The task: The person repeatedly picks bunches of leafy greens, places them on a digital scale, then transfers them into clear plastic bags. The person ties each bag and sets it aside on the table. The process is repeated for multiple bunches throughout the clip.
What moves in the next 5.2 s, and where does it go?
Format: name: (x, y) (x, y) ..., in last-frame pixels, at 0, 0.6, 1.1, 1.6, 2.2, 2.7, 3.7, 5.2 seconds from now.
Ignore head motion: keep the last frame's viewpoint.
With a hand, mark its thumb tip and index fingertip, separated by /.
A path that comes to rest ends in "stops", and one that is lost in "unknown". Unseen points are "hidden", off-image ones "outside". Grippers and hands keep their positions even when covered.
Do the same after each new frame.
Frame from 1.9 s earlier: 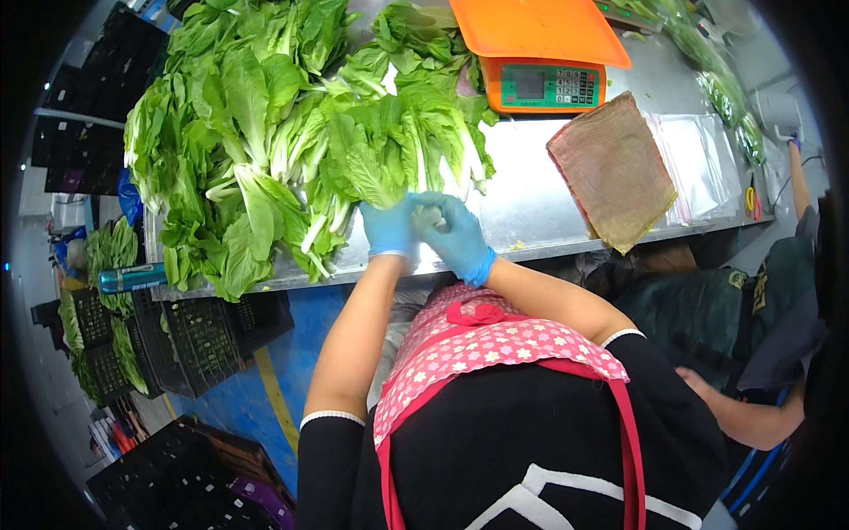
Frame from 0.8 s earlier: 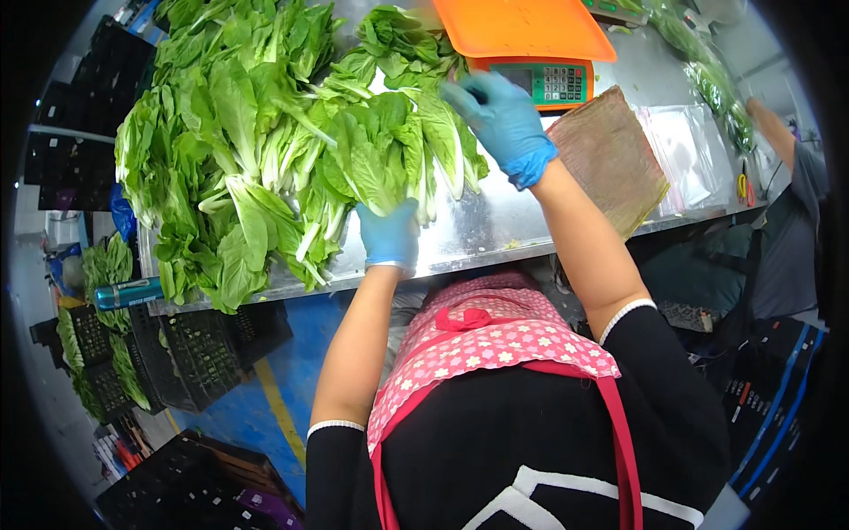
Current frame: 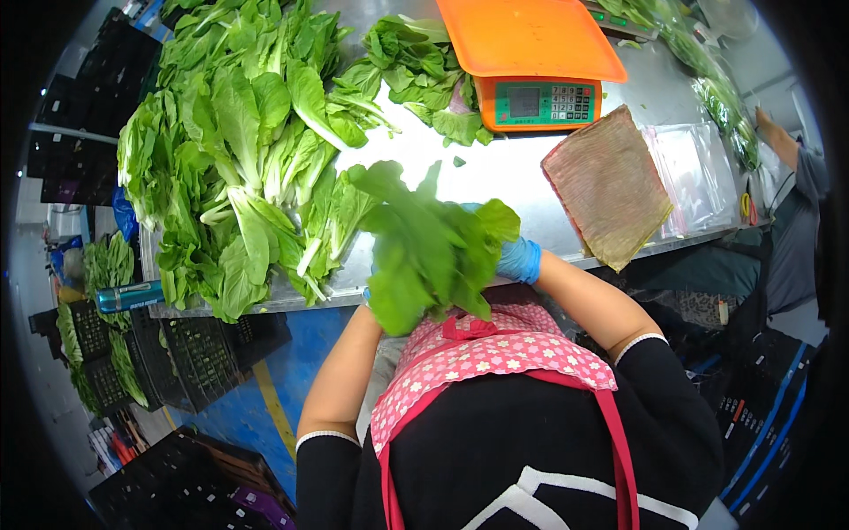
bunch of leafy greens: (431, 252) (503, 8) (523, 16) (532, 20) stops
left hand: (427, 256)/(426, 230) (536, 102)/(528, 83) (529, 44)/(482, 61) (411, 264)/(400, 232) (440, 196)/(426, 158) (440, 189)/(450, 154) (451, 187)/(474, 154) outside
right hand: (452, 258)/(438, 222) (542, 79)/(539, 54) (557, 33)/(571, 45) (479, 227)/(468, 195) (442, 235)/(438, 219) (447, 234)/(434, 216) (444, 240)/(434, 226) outside

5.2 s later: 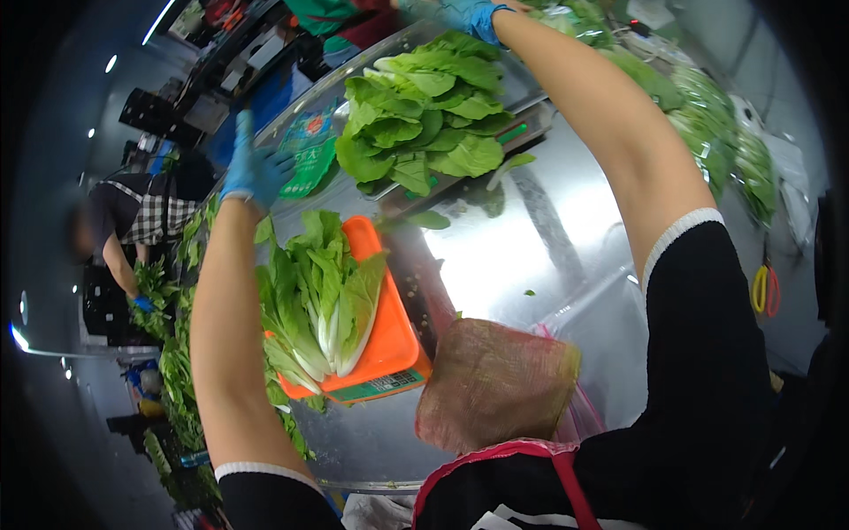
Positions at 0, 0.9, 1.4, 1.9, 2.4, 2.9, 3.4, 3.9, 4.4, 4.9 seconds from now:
bunch of leafy greens: (424, 113) (434, 136) (317, 461) (313, 460) (327, 444) (313, 433) (292, 439) (292, 431) (289, 440) (301, 433)
large head of leafy greens: hidden hidden hidden hidden hidden (346, 426) (349, 409) (269, 447) (298, 292) (306, 297)
left hand: (243, 111)/(279, 150) (389, 53)/(409, 67) (188, 317)/(223, 262) (289, 478)/(301, 445) (346, 476)/(360, 463) (323, 451)/(298, 442) (336, 451)/(318, 437) (336, 448)/(320, 433) (332, 456)/(312, 444) (341, 445)/(337, 445)
right hand: (408, 7)/outside (410, 64)/(416, 49) (282, 347)/(262, 312) (297, 469)/(287, 425) (326, 436)/(301, 435) (359, 478)/(373, 470) (360, 441)/(366, 424) (311, 483)/(296, 442) (323, 339)/(351, 322) (469, 423)/(469, 408)

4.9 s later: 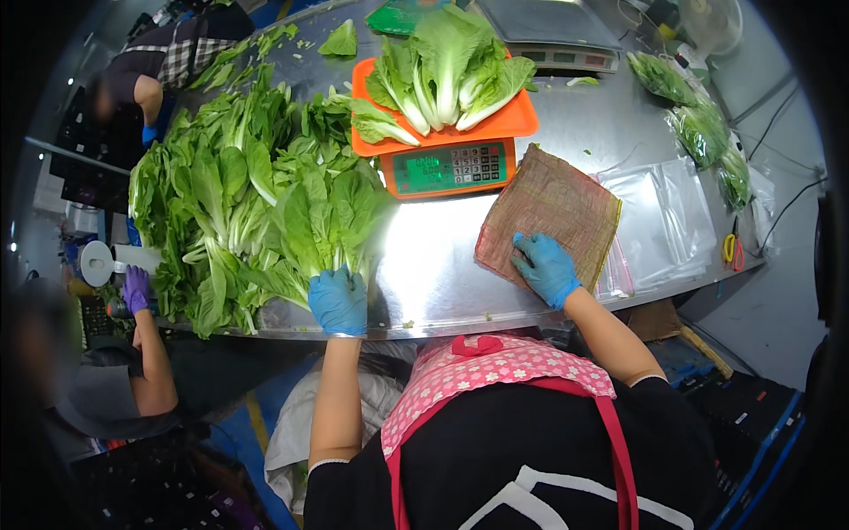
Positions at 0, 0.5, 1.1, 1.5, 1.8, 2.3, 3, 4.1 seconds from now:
small head of leafy greens: hidden hidden (382, 253) (454, 120) (500, 45) (484, 62) stops
single green leaf: hidden (283, 219) (276, 236) (279, 186) (358, 63) (386, 92) stops
few leafy green stalks: hidden hidden hidden hidden hidden hidden (344, 220) (393, 205)
left hand: (353, 275)/(345, 277) (311, 275)/(313, 276) (297, 281)/(299, 276) (310, 233)/(297, 222) (402, 116)/(362, 106) (371, 232)/(355, 232) (352, 272)/(355, 268) (331, 162)/(358, 165)
right hand: (517, 259)/(519, 243) (476, 250)/(474, 242) (396, 299)/(396, 250) (507, 200)/(515, 131) (485, 77)/(513, 56) (543, 192)/(544, 178) (501, 272)/(501, 249) (571, 155)/(555, 154)

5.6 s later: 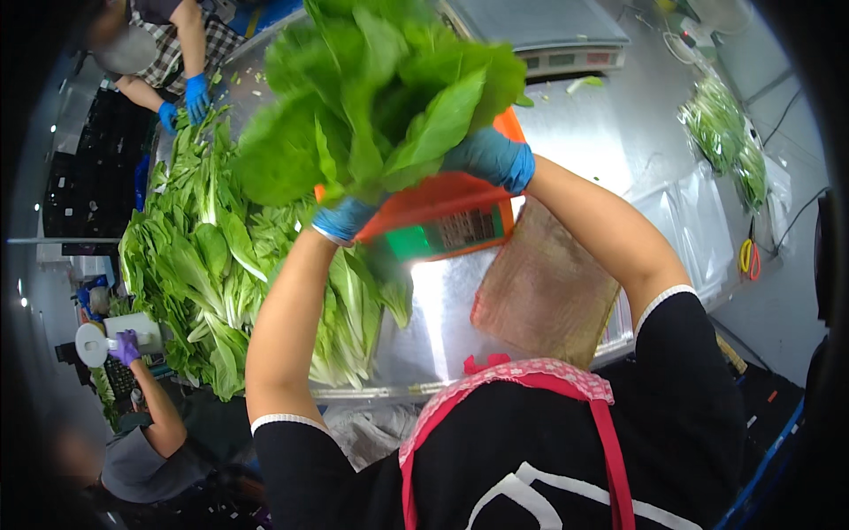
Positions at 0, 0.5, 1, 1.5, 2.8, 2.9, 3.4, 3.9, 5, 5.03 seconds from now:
bunch of leafy greens: (378, 106) (547, 273) (410, 341) (495, 329) (503, 331) (511, 323) (469, 343) (438, 360) (513, 343) (515, 344)
red and yellow mesh sheet: (547, 289) (547, 289) (547, 289) (547, 289) (509, 280) (530, 348) (522, 340) stops
left hand: (398, 177)/(397, 142) (521, 339)/(521, 323) (492, 375)/(494, 347) (552, 290)/(571, 304) (517, 349)/(523, 338) (513, 347)/(519, 337) (507, 346)/(513, 333) (524, 356)/(523, 300) (501, 357)/(514, 313) (497, 359)/(509, 316)
right hand: (420, 170)/(402, 122) (522, 319)/(516, 307) (486, 392)/(461, 342) (519, 332)/(484, 289) (517, 326)/(480, 295) (510, 303)/(480, 277) (516, 306)/(500, 298) (530, 348)/(517, 342) (645, 247)/(644, 238) (640, 253)/(639, 242)

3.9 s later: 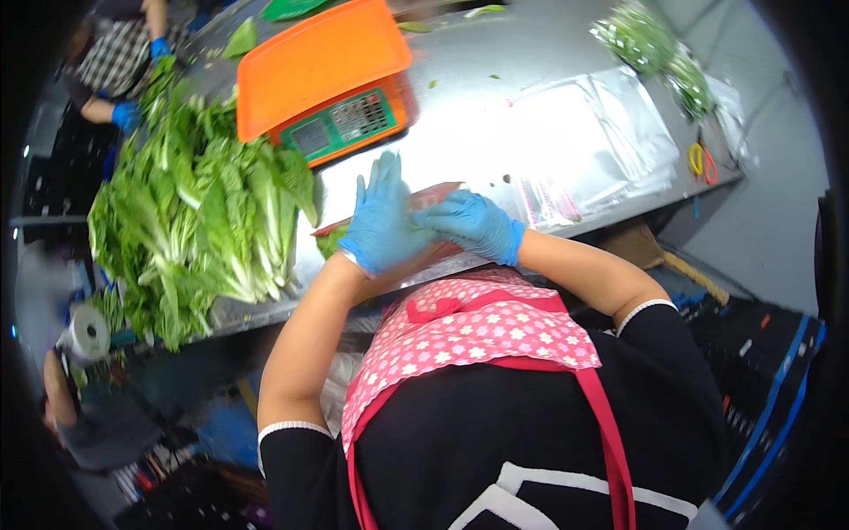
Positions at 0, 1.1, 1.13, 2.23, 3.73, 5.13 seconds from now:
bunch of leafy greens: (338, 238) (415, 219) (415, 216) (396, 231) (426, 192) (474, 115)
red and yellow mesh sheet: (422, 219) (433, 217) (429, 216) (395, 231) (434, 197) (420, 150)
clear plastic bag: hidden (544, 146) (542, 144) (426, 210) (457, 163) (463, 109)
left hand: (433, 235)/(414, 165) (410, 241)/(410, 184) (402, 239)/(401, 182) (403, 194)/(398, 172) (444, 174)/(435, 127) (401, 100)/(428, 85)
right hand: (442, 232)/(422, 219) (560, 130)/(557, 124) (552, 133)/(550, 124) (456, 200)/(470, 178) (456, 220)/(482, 170) (517, 5)/outside

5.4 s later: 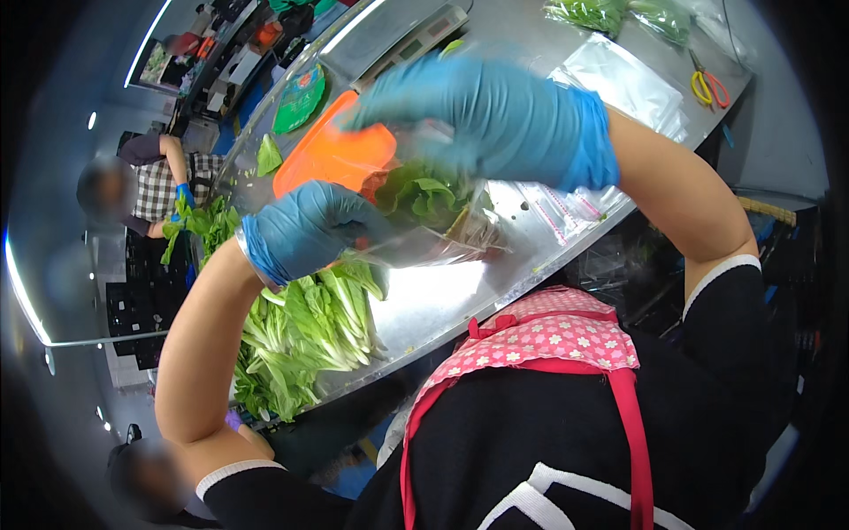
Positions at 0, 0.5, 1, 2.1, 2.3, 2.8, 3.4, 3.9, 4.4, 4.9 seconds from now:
bunch of leafy greens: (427, 199) (417, 234) (442, 234) (443, 210) (444, 214) (425, 239) (451, 126) (492, 172) (489, 168) (484, 176)
red and yellow mesh sheet: (444, 236) (428, 253) (448, 257) (160, 175) (189, 334) (396, 294) stops
clear plastic bag: (424, 209) (421, 238) (441, 246) (427, 209) (431, 210) (414, 238) (445, 121) (504, 194) (506, 193) (499, 202)
left hand: (352, 240)/(371, 238) (377, 296)/(378, 277) (429, 301)/(428, 287) (115, 334)/(99, 321) (268, 369)/(259, 355) (341, 238)/(331, 191) (276, 97)/(286, 79) (461, 278)/(454, 257) (474, 213)/(457, 203) (498, 291)/(502, 297)
right hand: (417, 158)/(364, 135) (443, 225)/(430, 208) (447, 217)/(432, 207) (466, 176)/(462, 144) (478, 173)/(473, 149) (425, 216)/(414, 198) outside (581, 145)/(574, 145) (503, 87)/(500, 78) (512, 294)/(491, 263)

